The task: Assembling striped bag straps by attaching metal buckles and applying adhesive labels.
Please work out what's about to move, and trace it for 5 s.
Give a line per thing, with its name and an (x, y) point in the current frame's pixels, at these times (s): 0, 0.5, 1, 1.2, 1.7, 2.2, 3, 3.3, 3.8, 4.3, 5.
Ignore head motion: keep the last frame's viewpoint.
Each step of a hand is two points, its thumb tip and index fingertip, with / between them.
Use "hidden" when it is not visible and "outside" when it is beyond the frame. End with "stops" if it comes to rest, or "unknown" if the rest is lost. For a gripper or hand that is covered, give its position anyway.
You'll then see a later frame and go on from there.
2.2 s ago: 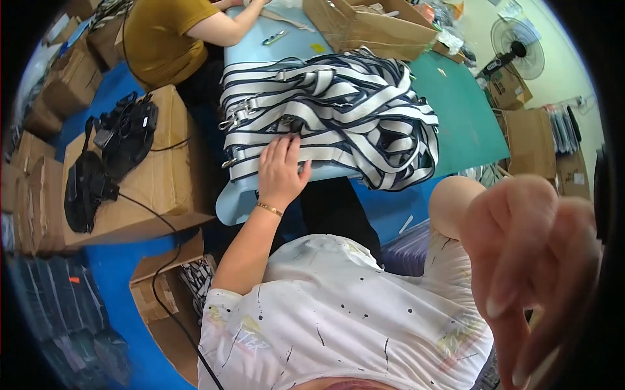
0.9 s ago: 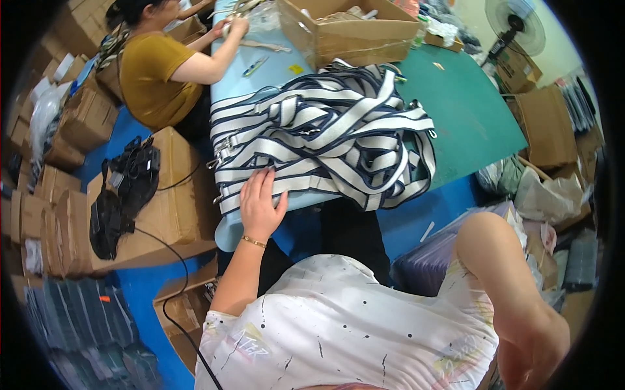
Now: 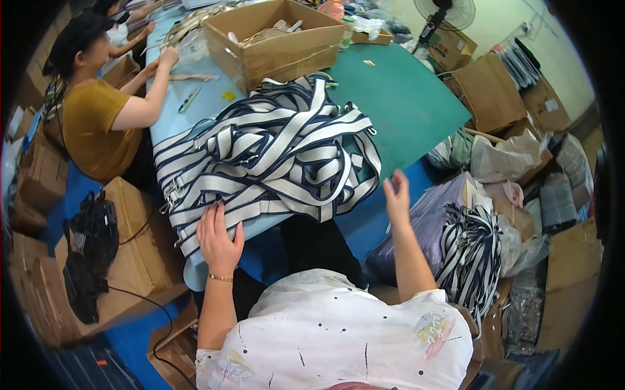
pile of navy and white striped straps: (273, 156) (271, 157) (261, 142) (267, 147) (263, 146) stops
striped strap with metal buckle: hidden hidden hidden hidden hidden (294, 154) (278, 149) (287, 138) (293, 223) (282, 222) (279, 240)
left hand: (237, 225)/(221, 204) (232, 228)/(217, 205) (229, 208)/(215, 180) (229, 213)/(218, 184) (240, 233)/(237, 214) (209, 214)/(231, 203) (268, 265)/(268, 253) (241, 239)/(241, 231) (266, 234)/(258, 205) (258, 233)/(249, 204) (262, 264)/(272, 250)
right hand: (381, 182)/(392, 169) (334, 193)/(332, 190) (323, 140)/(330, 141) (338, 168)/(340, 162) (317, 187)/(331, 158) (325, 181)/(336, 156) (266, 170)/(269, 163) (308, 138)/(316, 134) (291, 230)/(298, 224) (286, 228)/(280, 217) (319, 159)/(311, 147)

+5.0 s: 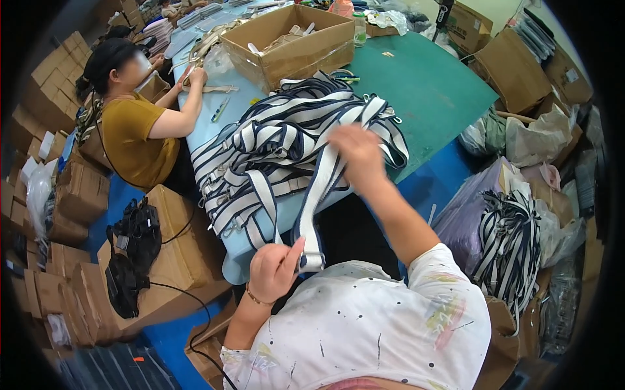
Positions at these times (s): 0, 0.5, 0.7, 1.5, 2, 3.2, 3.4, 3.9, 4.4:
striped strap with metal buckle: (311, 229) (352, 216) (325, 273) (323, 233) (312, 264) (339, 247) (363, 236) (378, 185) (347, 206)
left hand: (293, 252)/(302, 237) (265, 208)/(264, 200) (250, 245)/(237, 248) (279, 254)/(258, 237) (304, 271)/(306, 261) (318, 290)/(329, 264) (298, 310)/(316, 291) (320, 280)/(324, 270) (298, 289)/(290, 265)
right hand: (346, 151)/(337, 139) (539, 193)/(533, 163) (433, 198)/(427, 177) (314, 246)/(299, 256) (325, 161)/(321, 152) (359, 244)/(338, 222) (421, 176)/(414, 150) (435, 121)/(429, 105) (380, 178)/(378, 150)

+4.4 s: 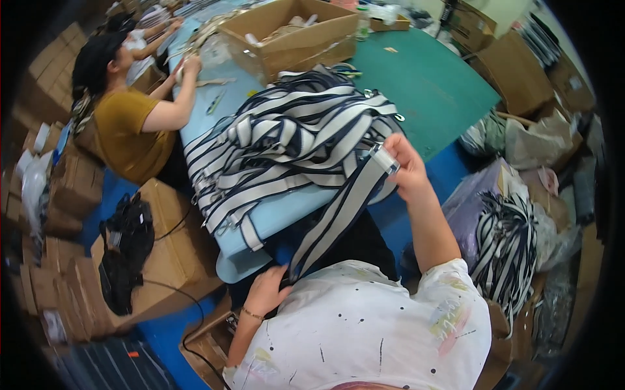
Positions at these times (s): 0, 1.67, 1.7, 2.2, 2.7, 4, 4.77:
striped strap with metal buckle: (347, 205) (340, 228) (349, 221) (362, 211) (359, 209) (364, 197) (322, 256)
left hand: (293, 287)/(286, 263) (325, 272)/(324, 232) (324, 273)/(324, 239) (291, 261)/(300, 249) (288, 257)/(291, 249) (271, 274)/(279, 273) (309, 272)/(311, 257)
right hand: (383, 178)/(382, 150) (354, 232)/(347, 203) (375, 207)/(369, 179) (433, 151)/(419, 135) (433, 147)/(417, 136) (424, 122)/(417, 121) (321, 273)/(311, 248)

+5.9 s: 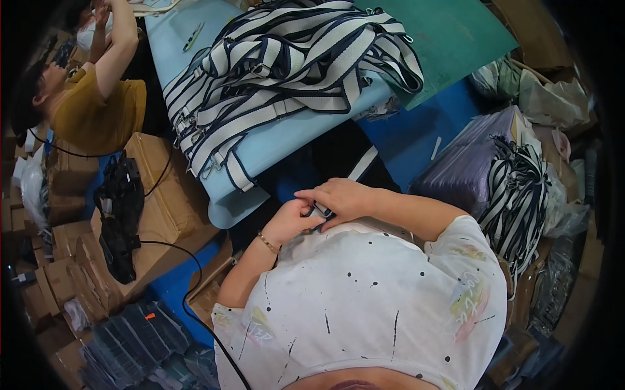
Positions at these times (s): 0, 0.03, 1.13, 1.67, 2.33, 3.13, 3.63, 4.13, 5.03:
striped strap with metal buckle: (320, 210) (320, 209) (315, 204) (321, 203) (324, 199) (321, 205) (317, 204) (302, 169) (300, 166)
left hand: (321, 219)/(324, 210) (321, 219)/(325, 210) (309, 214)/(322, 207) (311, 222)/(312, 219) (321, 220)/(318, 215) (320, 222)/(325, 218) (308, 230)/(312, 225) (281, 174)/(303, 177) (289, 188)/(283, 169)
right hand: (326, 230)/(298, 193) (327, 230)/(298, 193) (328, 192)/(318, 184) (338, 199)/(322, 185) (342, 198)/(329, 184) (330, 195)/(317, 188) (334, 190)/(326, 184) (333, 148)/(320, 137) (324, 152)/(312, 143)

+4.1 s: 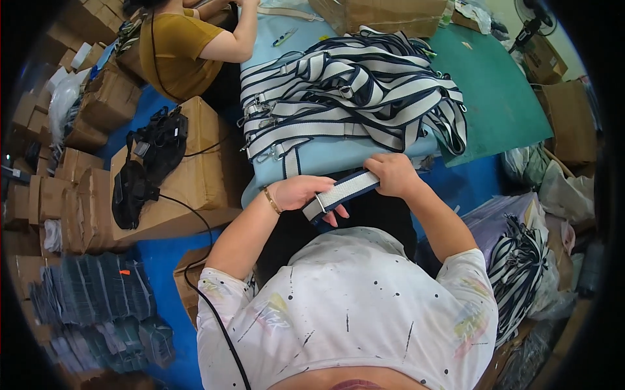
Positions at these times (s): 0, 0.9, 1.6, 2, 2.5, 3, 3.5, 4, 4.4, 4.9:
striped strap with metal buckle: (347, 189) (344, 187) (344, 179) (330, 157) (353, 154) (341, 154) (342, 154) (334, 164) (331, 160) (336, 153)
left hand: (331, 186)/(346, 195) (328, 202)/(328, 184) (336, 182)/(345, 184) (321, 159)/(325, 163) (312, 159)/(319, 158) (304, 158)/(309, 160) (309, 160)/(313, 161) (320, 162)/(326, 160) (317, 159)/(326, 157) (315, 155)/(328, 156)
right hand: (376, 181)/(369, 168) (368, 182)/(361, 170) (367, 167)/(361, 157) (346, 144)/(345, 139) (442, 82)/(458, 80) (372, 72)/(386, 56) (393, 75)/(401, 62) (339, 175)/(325, 146) (344, 168)/(328, 141) (359, 163)/(341, 134)

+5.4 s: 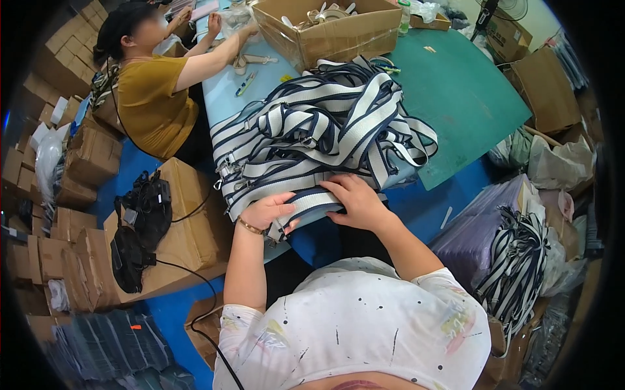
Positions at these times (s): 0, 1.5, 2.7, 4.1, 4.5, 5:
white label sheet: hidden outside (342, 47) (339, 55) (369, 57) (337, 54)
right hand: (333, 211)/(325, 184) (300, 101)/(307, 77) (351, 62)/(345, 51) (342, 83)/(348, 65) (359, 70)/(371, 54) (346, 59)/(349, 57)

